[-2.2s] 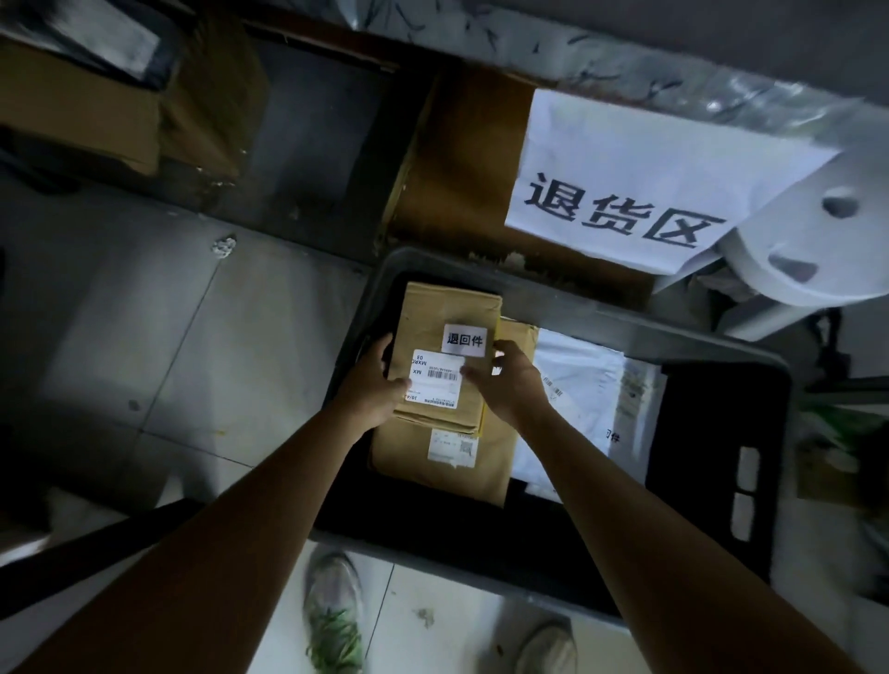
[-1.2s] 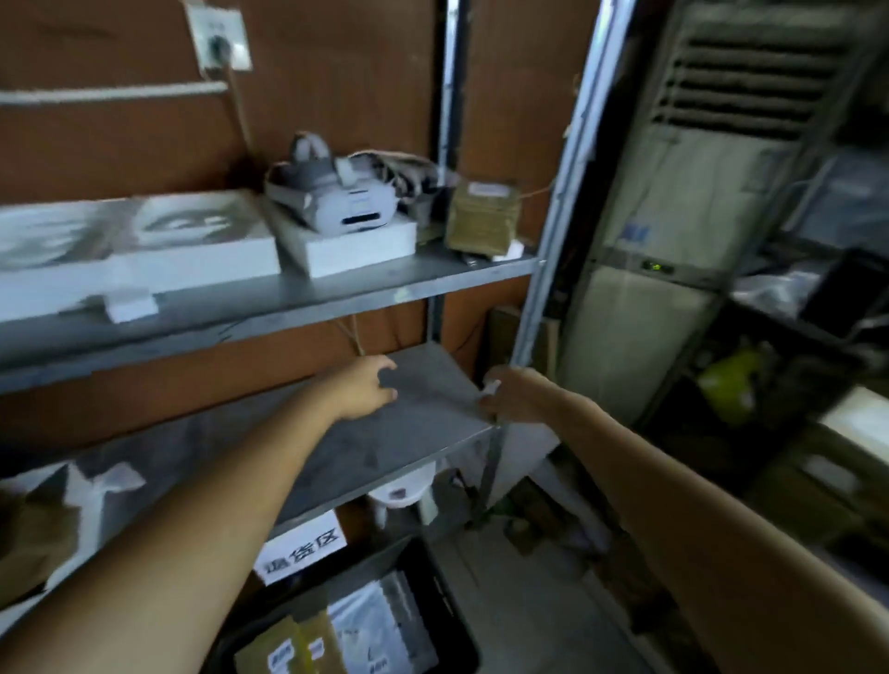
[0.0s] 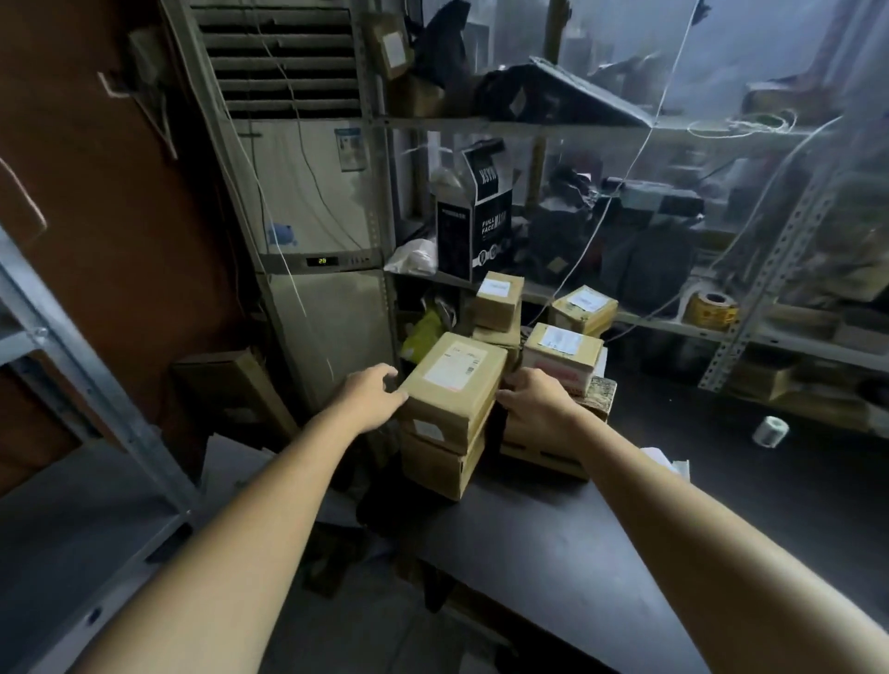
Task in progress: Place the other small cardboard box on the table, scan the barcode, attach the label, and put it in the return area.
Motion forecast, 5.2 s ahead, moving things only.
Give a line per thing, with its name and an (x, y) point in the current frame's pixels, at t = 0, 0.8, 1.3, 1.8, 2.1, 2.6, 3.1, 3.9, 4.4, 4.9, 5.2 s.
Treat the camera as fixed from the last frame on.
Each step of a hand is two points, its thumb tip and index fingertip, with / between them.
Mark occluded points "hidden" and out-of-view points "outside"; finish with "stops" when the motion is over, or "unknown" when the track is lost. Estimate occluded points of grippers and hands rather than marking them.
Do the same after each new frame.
tan cardboard box with pale shipping label: (453, 386) (456, 333) (687, 288) (866, 383) (857, 454) (833, 522) (836, 520) (831, 525) stops
left hand: (407, 390)/(396, 373) (433, 346)/(419, 318) (648, 303)/(622, 261) (834, 400)/(796, 354) (821, 459)/(799, 424) (802, 526)/(776, 483) (803, 526)/(778, 482) (799, 536)/(769, 501) (807, 541)/(775, 503) (806, 539)/(774, 502) (807, 540)/(779, 496)
right hand: (493, 395)/(503, 394) (480, 340)/(492, 324) (719, 302)/(729, 279) outside outside (879, 540)/(876, 521) outside outside outside outside outside

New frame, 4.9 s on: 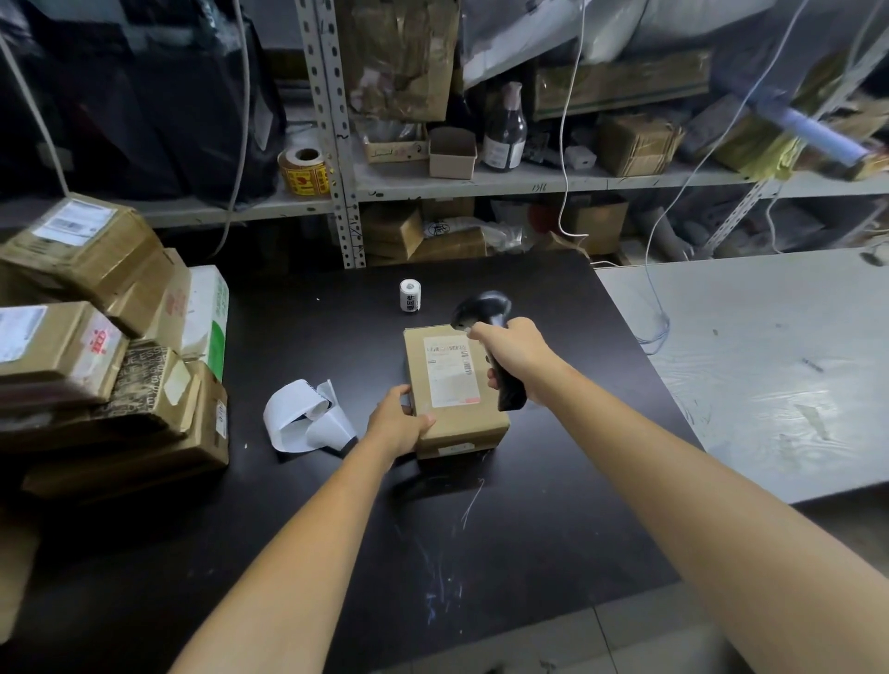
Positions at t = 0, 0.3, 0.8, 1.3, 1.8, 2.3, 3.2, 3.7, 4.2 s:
black handheld barcode scanner: (495, 341) (555, 382) (556, 433) stops
white strip of label paper: (307, 417) (307, 417) (307, 417) (307, 417) (306, 410) (293, 391) (302, 396) (291, 410) (293, 417)
left hand: (431, 419)/(407, 388) (432, 420)/(410, 379) (428, 420)/(409, 383) (401, 416)/(394, 393) (312, 422)/(320, 410) (293, 405)/(283, 398) (300, 395)/(300, 385) (308, 405)/(309, 396) (283, 420)/(282, 410)
right hand: (472, 332)/(483, 343) (540, 373)/(548, 385) (546, 432)/(556, 436) (550, 371)/(552, 376) (346, 361)/(346, 356) (308, 382)/(311, 377) (308, 386)/(309, 382) (311, 391)/(307, 396) (329, 365)/(323, 366)

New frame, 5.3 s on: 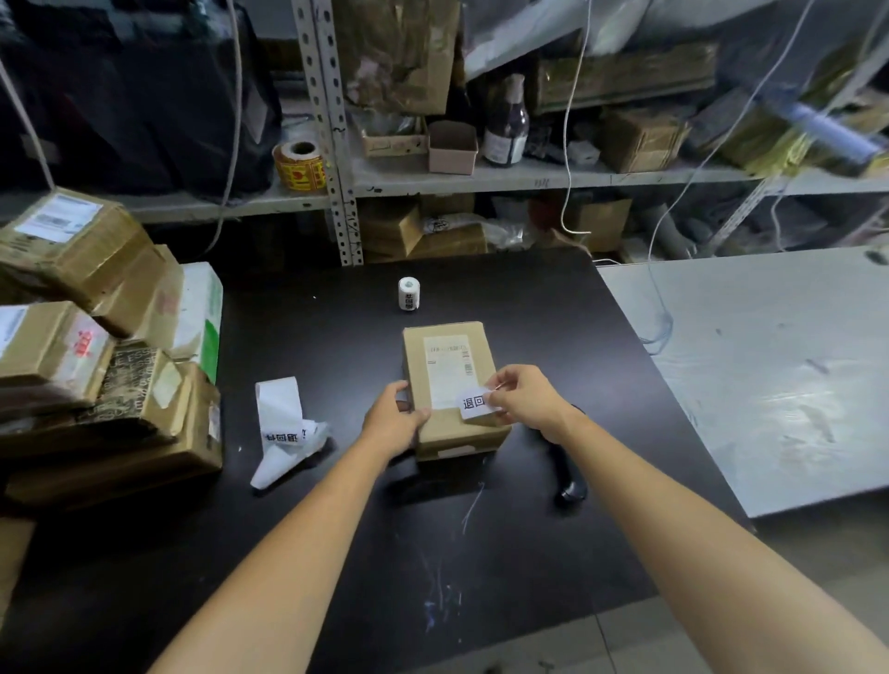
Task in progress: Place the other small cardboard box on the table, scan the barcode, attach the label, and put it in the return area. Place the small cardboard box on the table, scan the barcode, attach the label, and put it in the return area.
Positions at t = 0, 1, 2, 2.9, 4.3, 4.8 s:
tan cardboard box with pale shipping label: (454, 386) (447, 376) hidden hidden outside outside
white return sticker with black characters: (478, 402) (468, 402) hidden hidden outside hidden
right hand: (487, 398)/(490, 393) (488, 381)/(493, 368) unknown

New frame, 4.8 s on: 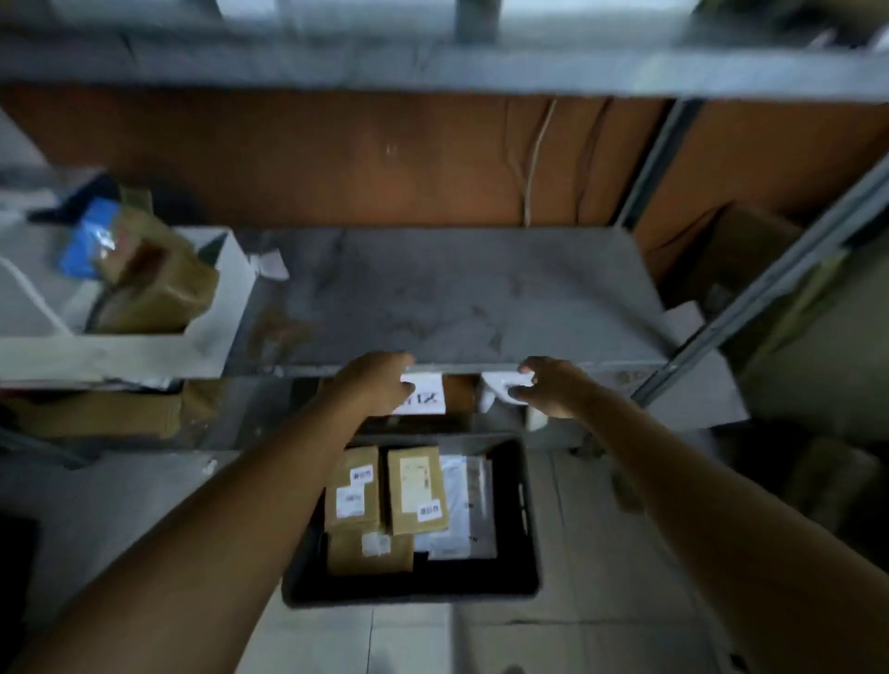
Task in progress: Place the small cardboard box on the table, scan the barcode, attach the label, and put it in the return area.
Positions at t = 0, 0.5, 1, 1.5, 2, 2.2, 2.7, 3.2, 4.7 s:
left hand: (413, 386)/(409, 361) (839, 273)/(821, 224) unknown
right hand: (509, 391)/(522, 372) outside unknown

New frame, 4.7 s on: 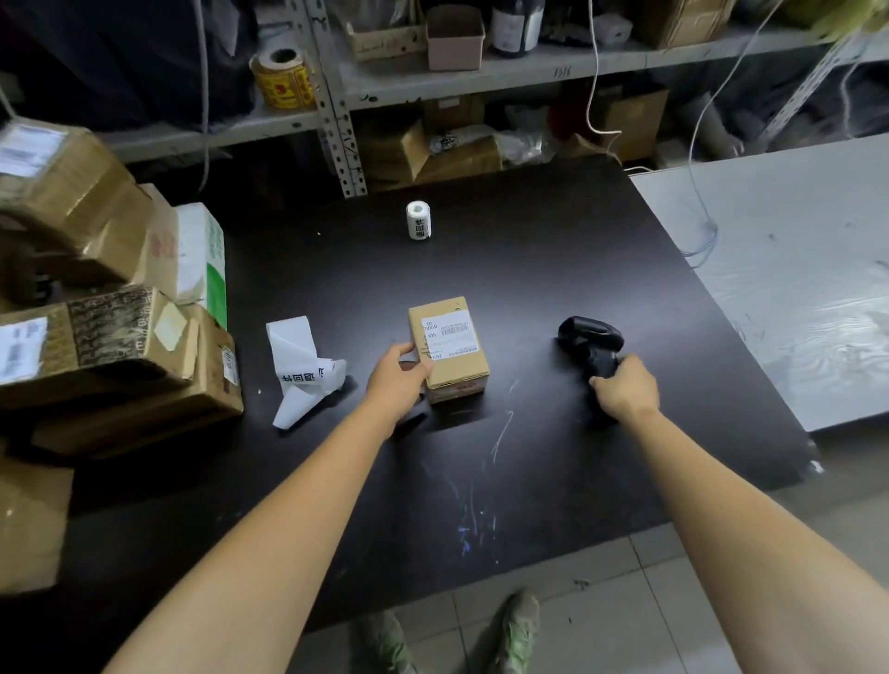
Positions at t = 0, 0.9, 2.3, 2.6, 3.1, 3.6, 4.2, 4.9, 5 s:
black handheld barcode scanner: (594, 356) (499, 333) (575, 375) stops
white strip of label paper: (301, 371) (301, 371) (301, 371) (301, 371) (307, 371) (318, 364) (321, 366) (322, 374) (321, 375)
left hand: (426, 362)/(414, 343) (432, 374)/(415, 342) (430, 372)/(414, 343) (367, 373)/(365, 360) (266, 417)/(264, 405) (283, 387)/(270, 365) (293, 362)/(289, 354) (291, 372)/(294, 355) (289, 371)/(291, 354)
right hand: (596, 381)/(615, 374) (475, 332)/(484, 337) (572, 371)/(583, 377) (567, 326)/(576, 316) (322, 364)/(334, 349) (309, 358)/(306, 362) (295, 344)/(299, 339) (299, 347)/(297, 354) (292, 352)/(294, 356)

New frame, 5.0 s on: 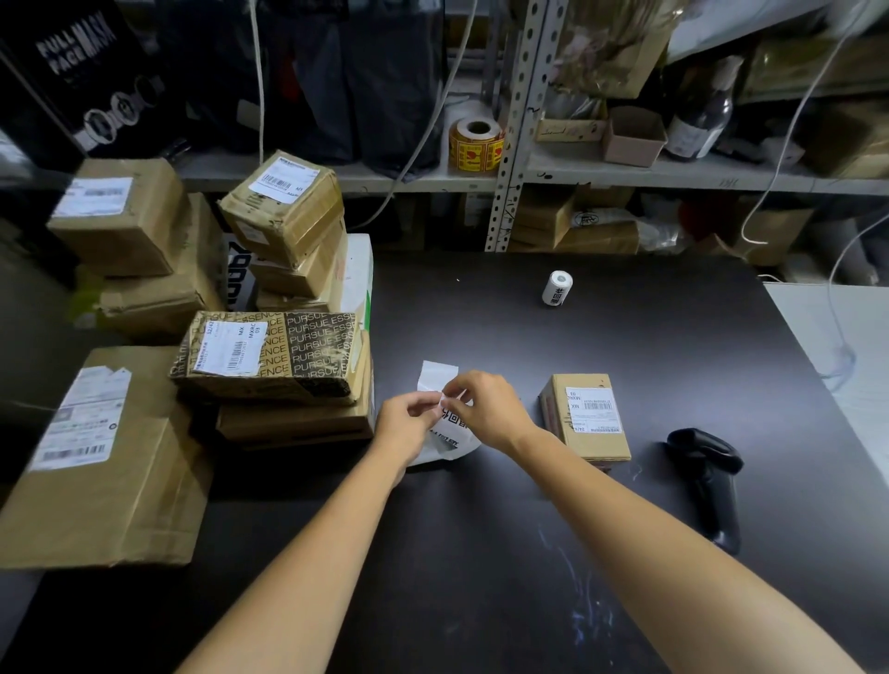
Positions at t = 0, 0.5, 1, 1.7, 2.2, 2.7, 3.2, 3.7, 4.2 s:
small cardboard box with red-printed tape: (586, 420) (586, 420) (586, 420) (587, 420) (588, 419) (585, 416) (386, 465) hidden hidden
white strip of label paper: (446, 416) (435, 431) (435, 400) (411, 426) (411, 426) (411, 426) (411, 426) (411, 426) hidden
white return sticker with black characters: (453, 416) (450, 420) (568, 367) (610, 431) (597, 432) (593, 429) (405, 469) hidden hidden
left hand: (438, 411)/(443, 396) (430, 417)/(434, 403) (440, 397)/(434, 372) (566, 428)/(552, 401) (564, 429)/(551, 400) (562, 431)/(548, 397) (347, 512)/(288, 455) unknown
right hand: (448, 395)/(445, 398) (458, 391)/(450, 395) (589, 354)/(587, 366) (627, 436)/(629, 432) (610, 435)/(615, 417) (615, 422)/(611, 405) (435, 445)/(414, 396) unknown

